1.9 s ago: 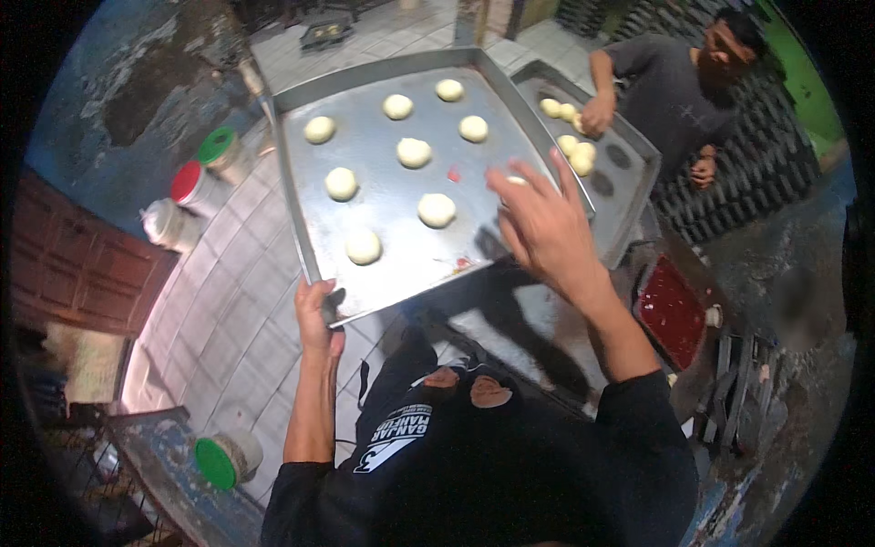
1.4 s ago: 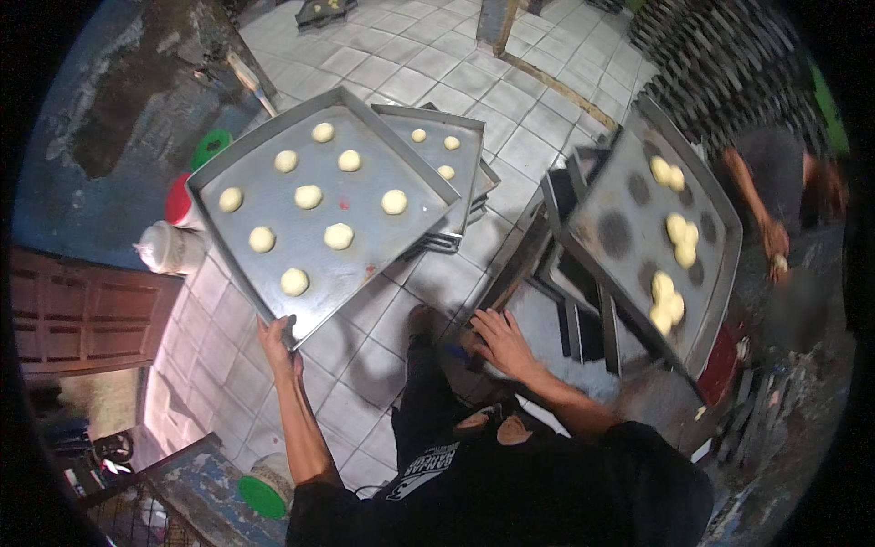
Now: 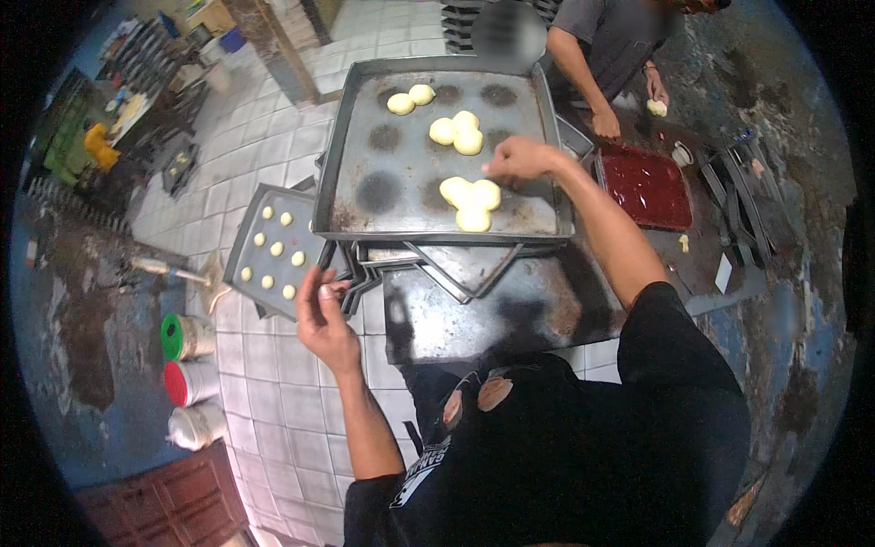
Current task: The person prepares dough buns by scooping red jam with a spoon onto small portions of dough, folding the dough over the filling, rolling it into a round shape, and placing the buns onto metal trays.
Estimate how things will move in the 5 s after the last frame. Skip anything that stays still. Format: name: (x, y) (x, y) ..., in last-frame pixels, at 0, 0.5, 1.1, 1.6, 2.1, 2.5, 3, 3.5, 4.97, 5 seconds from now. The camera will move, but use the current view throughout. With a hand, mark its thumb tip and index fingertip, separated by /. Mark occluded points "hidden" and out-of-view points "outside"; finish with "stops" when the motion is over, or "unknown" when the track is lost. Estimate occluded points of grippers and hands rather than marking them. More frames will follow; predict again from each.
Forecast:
metal spoon: hidden (679, 273) (679, 273) (678, 268) (673, 228) (656, 222) (665, 255) hidden hidden hidden
pale dough ball: (485, 194) (636, 225) (675, 333) (677, 316) (655, 268) (637, 233) (633, 229) (694, 280) (518, 282) (493, 262)
left hand: (324, 289)/(313, 268) (575, 273)/(558, 245) (667, 305)/(662, 304) (682, 322)/(672, 301) (663, 273)/(653, 257) (643, 237)/(635, 222) (638, 236)/(629, 219) (708, 285)/(697, 276) (516, 300)/(488, 271) (494, 301)/(454, 276)
right hand: (487, 166)/(504, 171) (634, 222)/(630, 199) (684, 334)/(678, 318) (684, 273)/(683, 269) (686, 240)/(683, 236) (671, 222)/(664, 227) (678, 268)/(676, 257) (713, 288)/(712, 270) (520, 278)/(502, 277) (495, 271)/(479, 266)

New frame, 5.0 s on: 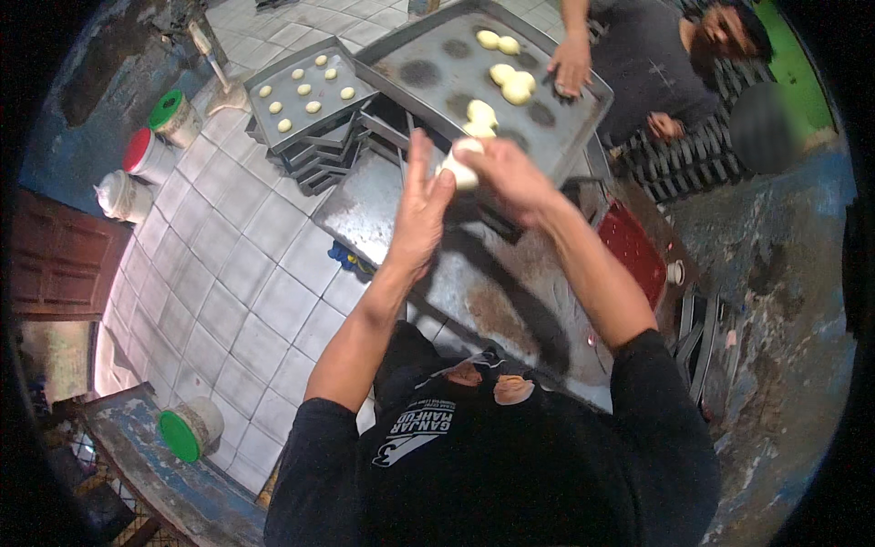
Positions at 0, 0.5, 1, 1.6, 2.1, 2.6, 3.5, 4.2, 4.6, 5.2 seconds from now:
metal spoon: hidden hidden hidden (603, 356) (603, 356) (624, 306) (595, 331) (584, 334) stops
pale dough ball: (462, 164) (438, 110) (418, 68) stops
pale dough ball: (481, 114) (514, 109) (549, 105) (597, 354) (555, 354) (584, 279) (594, 289) (603, 382) (580, 369) (529, 170)
left hand: (441, 164)/(425, 136) (290, 223)/(280, 208) (512, 163)/(481, 156) (606, 332)/(600, 334) (563, 363)/(567, 349) (594, 294)/(595, 274) (592, 298)/(603, 281) (621, 390)/(617, 374) (602, 377)/(602, 362) (521, 165)/(493, 132)
right hand: (459, 158)/(449, 157) (397, 74)/(405, 50) (549, 106)/(552, 101) (593, 364)/(596, 350) (587, 355)/(591, 349) (626, 321)/(625, 314) (606, 344)/(618, 332) (605, 392)/(618, 384) (623, 388)/(639, 373) (536, 157)/(527, 163)

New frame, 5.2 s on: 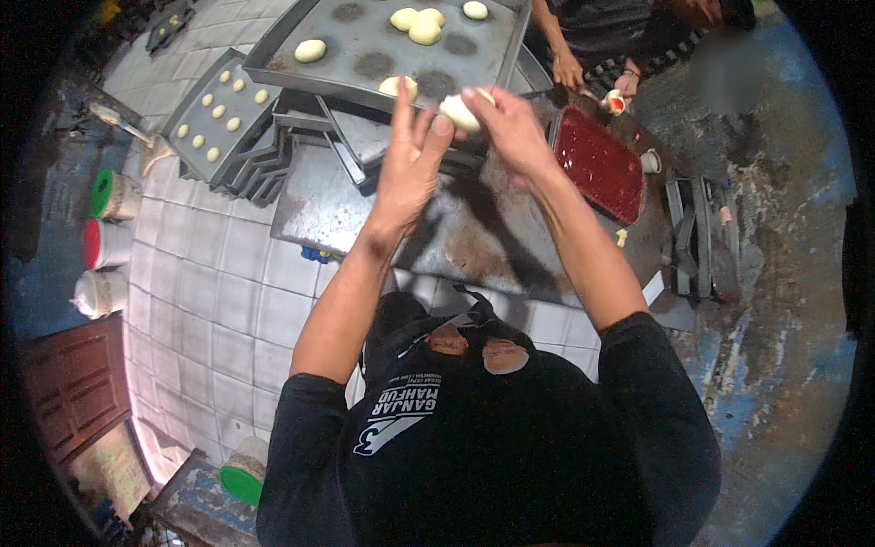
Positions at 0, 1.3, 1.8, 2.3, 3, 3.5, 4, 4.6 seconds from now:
metal spoon: (578, 249) (578, 249) (578, 249) (583, 224) (587, 188) (594, 230) (600, 277) (600, 277)
pale dough ball: (463, 111) (442, 78) stops
pale dough ball: (398, 88) (578, 233) (560, 278) (545, 198) (567, 180) (578, 244) (591, 290) (536, 261)
left hand: (448, 113)/(410, 85) (586, 223)/(585, 233) (548, 289)/(544, 274) (562, 214)/(558, 195) (586, 188)/(576, 166) (589, 268)/(595, 237) (627, 313)/(622, 303) (576, 262)/(575, 248)
right hand: (466, 95)/(459, 103) (572, 251)/(584, 231) (567, 295)/(569, 286) (589, 244)/(589, 239) (594, 206)/(594, 196) (608, 250)/(615, 238) (621, 322)/(636, 306) (578, 296)/(599, 278)

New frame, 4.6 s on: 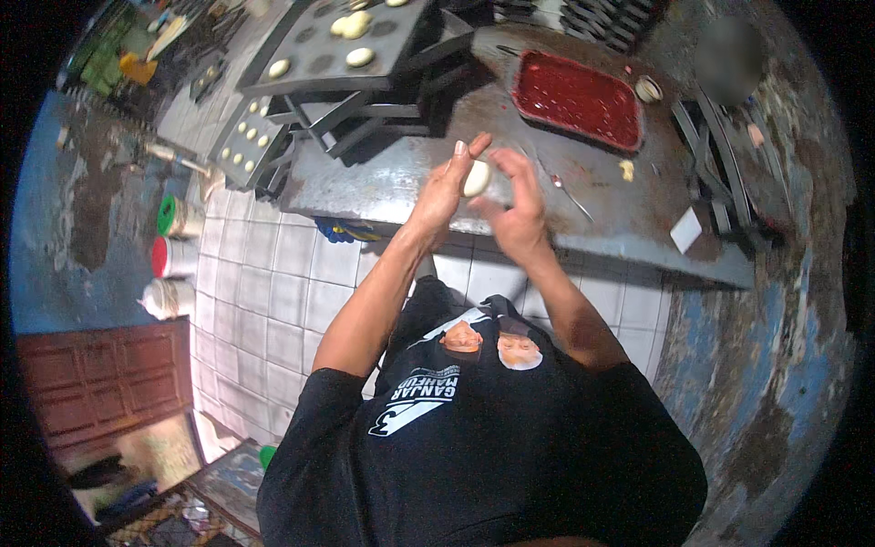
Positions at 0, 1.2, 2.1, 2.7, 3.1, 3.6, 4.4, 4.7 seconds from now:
metal spoon: (570, 196) (570, 196) (570, 196) (560, 193) (564, 114) (550, 129) (573, 171) (582, 188)
pale dough ball: (474, 178) (313, 66) stops
pale dough ball: (353, 29) (367, 35) (522, 216) (504, 117) (495, 101) (492, 111) (565, 180) (587, 206)
left hand: (466, 145)/(487, 144) (270, 80)/(271, 67) (510, 227)/(512, 216) (518, 134)/(508, 109) (509, 115)/(494, 91) (504, 120)/(495, 107) (576, 202)/(572, 169) (606, 226)/(599, 212)
right hand: (487, 182)/(502, 155) (363, 34)/(374, 36) (532, 213)/(534, 204) (565, 209)/(566, 202) (579, 121)/(577, 115) (559, 126)/(557, 130) (576, 187)/(583, 164) (608, 229)/(622, 198)

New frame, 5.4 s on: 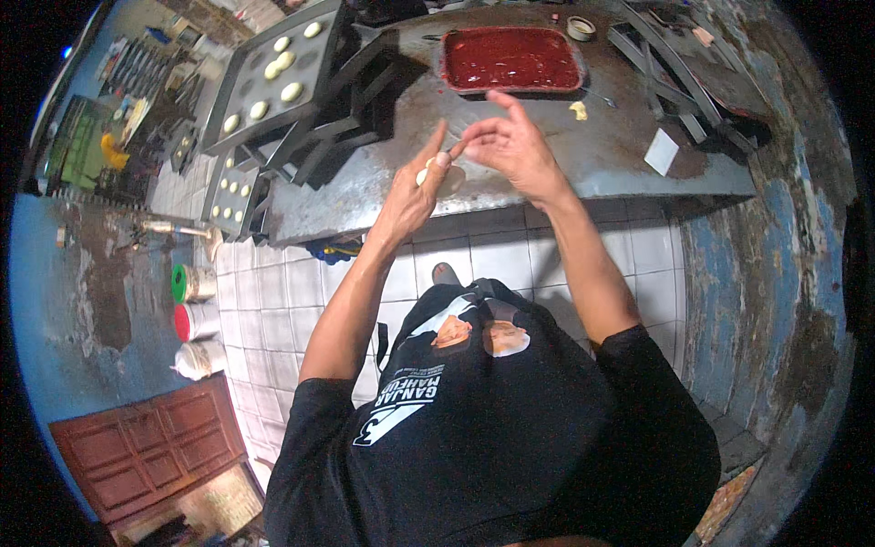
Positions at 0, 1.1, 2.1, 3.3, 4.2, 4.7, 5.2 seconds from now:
metal spoon: (536, 142) (536, 142) (536, 142) (506, 102) (494, 122) (508, 144) (508, 144)
pale dough ball: (428, 171) (300, 62) stops
pale dough ball: (272, 70) (272, 70) (334, 128) (431, 111) (467, 109) (485, 146) (499, 167)
left hand: (452, 161)/(451, 137) (237, 143)/(231, 128) (301, 113)/(321, 122) (446, 109)/(438, 94) (466, 113)/(460, 99) (512, 160)/(496, 139) (526, 166)/(525, 172)
right hand: (481, 134)/(494, 91) (310, 66)/(321, 48) (318, 139)/(323, 129) (517, 110)/(514, 109) (504, 136)/(500, 122) (518, 153)/(510, 128) (526, 178)/(543, 155)

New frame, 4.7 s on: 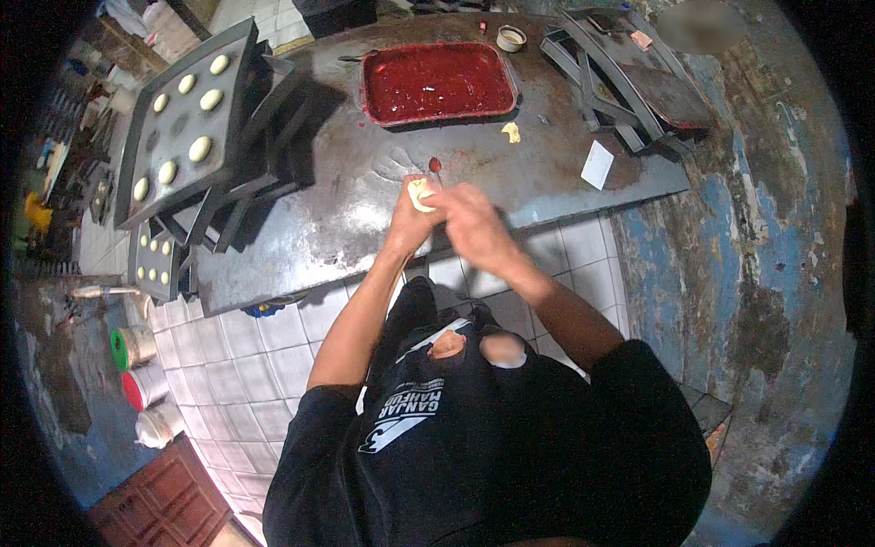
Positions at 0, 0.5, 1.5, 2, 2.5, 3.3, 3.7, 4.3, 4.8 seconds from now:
metal baking tray with dark spots: (183, 123) (183, 123) (183, 123) (183, 123) (183, 123) (176, 142) (132, 200) (97, 277) (142, 256)
pale dough ball: (141, 189) (141, 189) (141, 189) (141, 189) (141, 189) (123, 196) (90, 258) (88, 320) (139, 298)
pale dough ball: (200, 148) (200, 148) (200, 148) (200, 148) (200, 148) (184, 169) (136, 245) (107, 284) (164, 259)
pale dough ball: (167, 172) (167, 172) (167, 172) (167, 172) (167, 172) (151, 187) (112, 255) (99, 304) (153, 279)
pale dough ball: (211, 100) (211, 100) (211, 100) (211, 100) (211, 100) (198, 114) (139, 183) (98, 256) (150, 235)
pale dough ball: (421, 194) (442, 222) (247, 260) (176, 114) (175, 123) (165, 133) (116, 191) (90, 273) (140, 255)
left hand: (452, 207)/(432, 183) (476, 227)/(472, 228) (207, 250)/(243, 216) (135, 241)/(126, 222) (154, 269)/(156, 253) (174, 207)/(174, 207) (135, 284)/(132, 281) (112, 302)/(112, 308) (172, 274)/(173, 281)
right hand: (461, 205)/(452, 178) (474, 237)/(490, 207) (231, 299)/(220, 254) (158, 128)/(176, 115) (153, 84)/(176, 74) (378, 89)/(378, 65) (128, 203)/(114, 195) (129, 288)/(116, 285) (139, 296)/(139, 288)

